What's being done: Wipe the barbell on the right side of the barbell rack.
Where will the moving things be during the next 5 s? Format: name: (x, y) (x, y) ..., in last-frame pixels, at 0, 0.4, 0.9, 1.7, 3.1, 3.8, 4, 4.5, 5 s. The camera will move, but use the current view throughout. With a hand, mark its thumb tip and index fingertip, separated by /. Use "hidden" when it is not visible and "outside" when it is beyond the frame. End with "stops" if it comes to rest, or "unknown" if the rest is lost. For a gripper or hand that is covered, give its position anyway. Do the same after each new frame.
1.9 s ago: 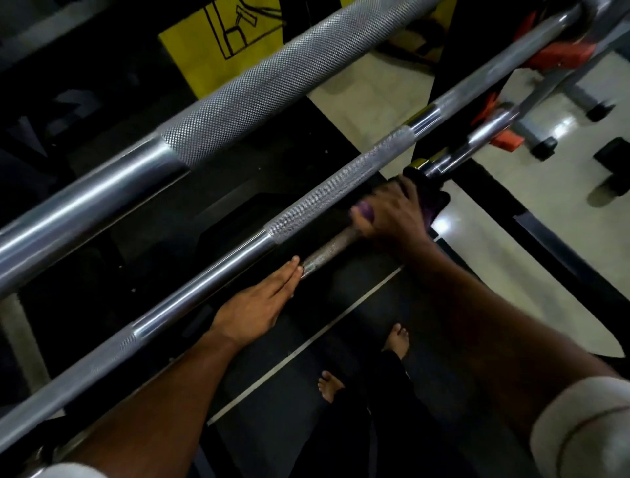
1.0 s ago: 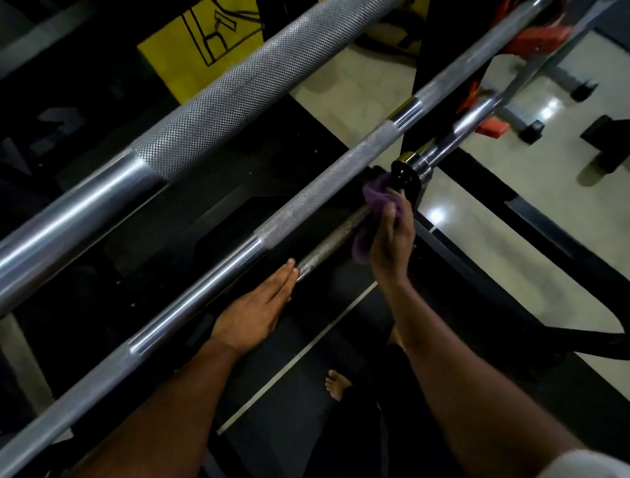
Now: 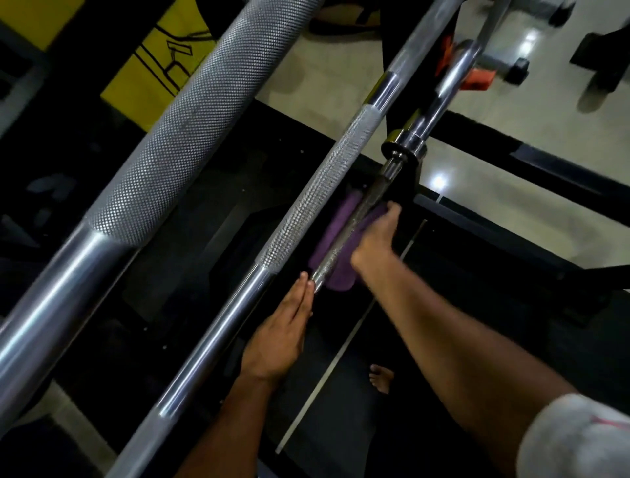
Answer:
purple towel: (345, 241) (346, 244) (373, 213) (324, 452) (248, 371) (270, 410) (325, 388) (290, 319) (306, 291)
left hand: (301, 325)/(307, 284) (301, 324)/(308, 284) (305, 317)/(307, 281) (303, 459)/(301, 440) (222, 445)/(229, 404) (213, 449)/(227, 404) (221, 442)/(229, 402) (218, 443)/(229, 403) (218, 448)/(227, 404)
right hand: (389, 197)/(358, 202) (380, 203)/(354, 211) (388, 172)/(370, 186) (349, 397)/(344, 380) (246, 383)/(259, 343) (267, 413)/(262, 392) (356, 371)/(325, 363) (279, 316)/(276, 304) (301, 279)/(306, 275)

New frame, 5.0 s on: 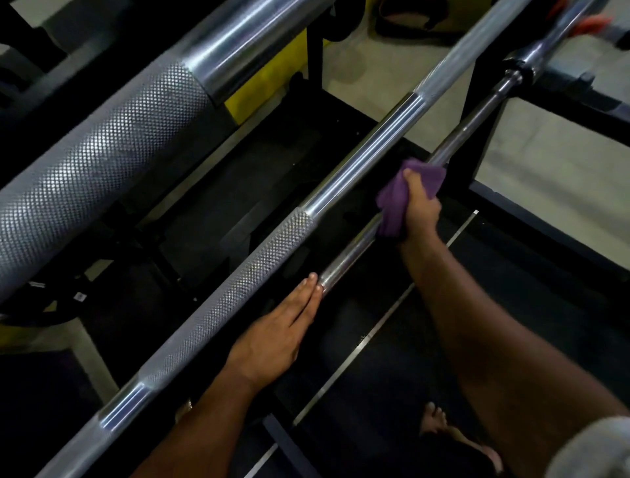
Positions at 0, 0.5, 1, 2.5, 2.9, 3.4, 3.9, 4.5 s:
purple towel: (404, 194) (355, 258) (386, 319) (244, 359) (283, 433) (310, 291) (287, 316) (252, 359)
left hand: (293, 337)/(315, 287) (286, 338)/(315, 287) (307, 325)/(313, 285) (198, 436)/(186, 384) (196, 440)/(185, 385) (200, 433)/(188, 384) stops
right hand: (406, 174)/(403, 182) (340, 250)/(358, 241) (370, 342)/(371, 320) (219, 403)/(240, 358) (292, 425)/(284, 418) (305, 279)/(298, 276) (281, 297)/(288, 302) (218, 373)/(261, 345)

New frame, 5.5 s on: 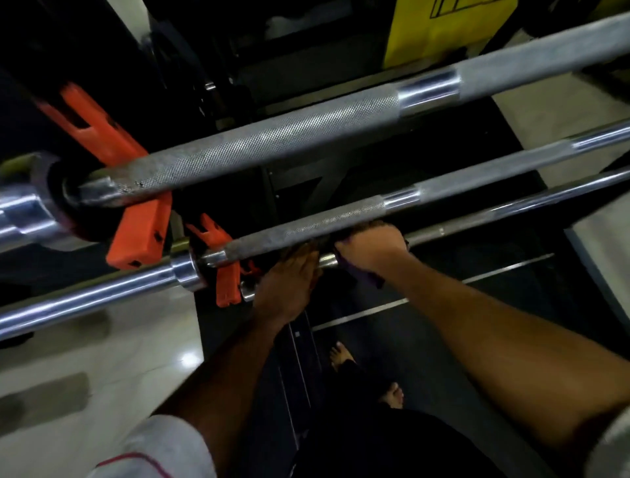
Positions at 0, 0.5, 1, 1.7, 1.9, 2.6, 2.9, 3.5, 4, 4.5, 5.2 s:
purple towel: (364, 270) (363, 268) (365, 266) (370, 278) (375, 289) (495, 331) outside outside outside outside outside
left hand: (315, 271)/(313, 252) (315, 271)/(312, 249) (313, 273)/(312, 248) (320, 271)/(313, 242) (320, 268)/(313, 240) (370, 318)/(364, 292) (473, 369)/(467, 339) outside outside outside outside
right hand: (339, 241)/(347, 229) (340, 241)/(353, 233) (352, 246)/(358, 239) (380, 250)/(356, 249) (386, 259)/(362, 263) (491, 341)/(501, 299) outside outside outside outside outside

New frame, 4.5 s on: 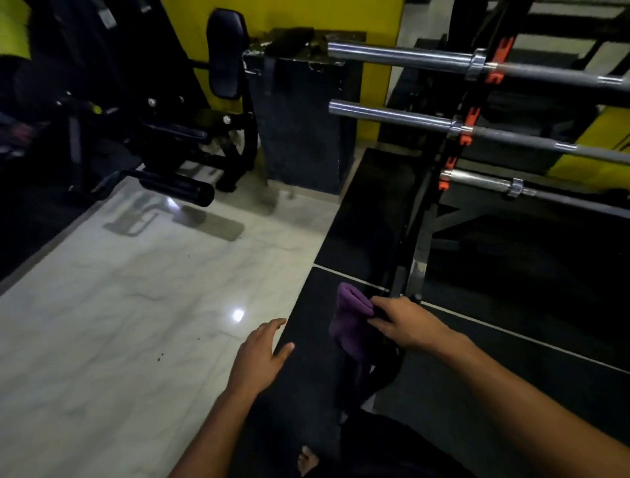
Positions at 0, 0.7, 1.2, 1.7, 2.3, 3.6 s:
purple towel: (356, 327) (370, 260) (433, 209) (441, 188) (487, 178) (478, 183)
left hand: (291, 341)/(284, 318) (315, 262)/(315, 248) (378, 182)/(386, 171) (419, 137)/(435, 127) (488, 120)/(518, 108) (563, 85)/(602, 76)
right hand: (368, 321)/(374, 317) (387, 246)/(385, 248) (449, 199)/(448, 199) (463, 179)/(467, 181) (509, 176)/(509, 174) (446, 164)/(456, 168)

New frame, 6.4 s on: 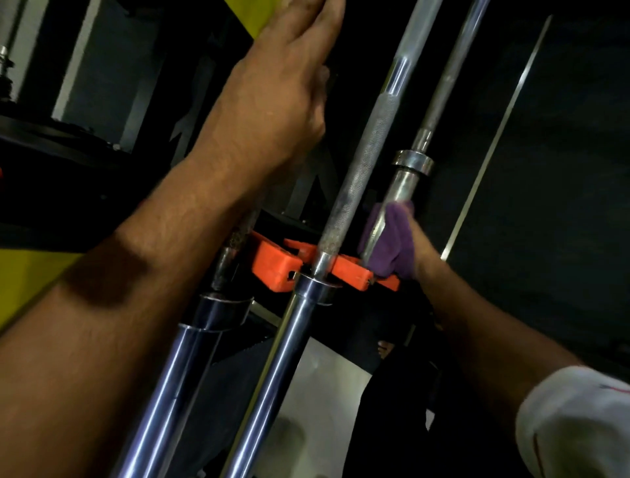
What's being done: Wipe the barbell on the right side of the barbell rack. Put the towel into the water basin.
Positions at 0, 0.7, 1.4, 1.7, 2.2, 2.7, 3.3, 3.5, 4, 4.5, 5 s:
purple towel: hidden (388, 252) (404, 281) (476, 302) outside outside outside hidden hidden hidden hidden

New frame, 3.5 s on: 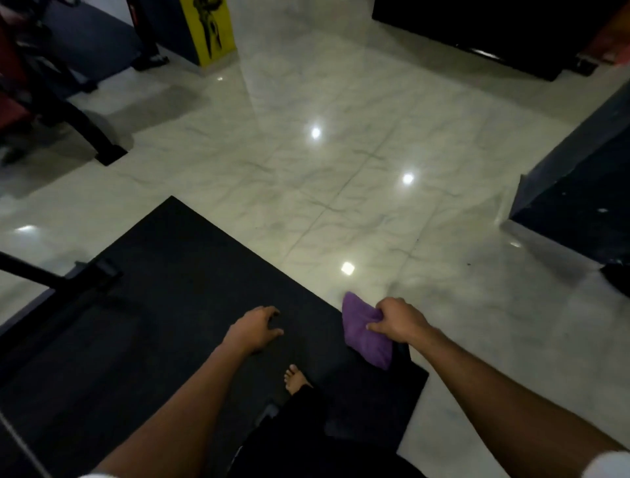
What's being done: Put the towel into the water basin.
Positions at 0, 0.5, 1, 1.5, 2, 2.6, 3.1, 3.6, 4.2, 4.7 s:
purple towel: (368, 333) (329, 166) (298, 78) (260, 16) outside outside outside outside outside outside
left hand: (281, 325)/(276, 307) (260, 179)/(255, 171) (238, 91)/(232, 88) (210, 34)/(205, 33) outside outside outside outside outside outside
right hand: (365, 321)/(380, 318) (326, 158)/(334, 155) (292, 68)/(298, 66) (257, 11)/(262, 10) outside outside outside outside outside outside

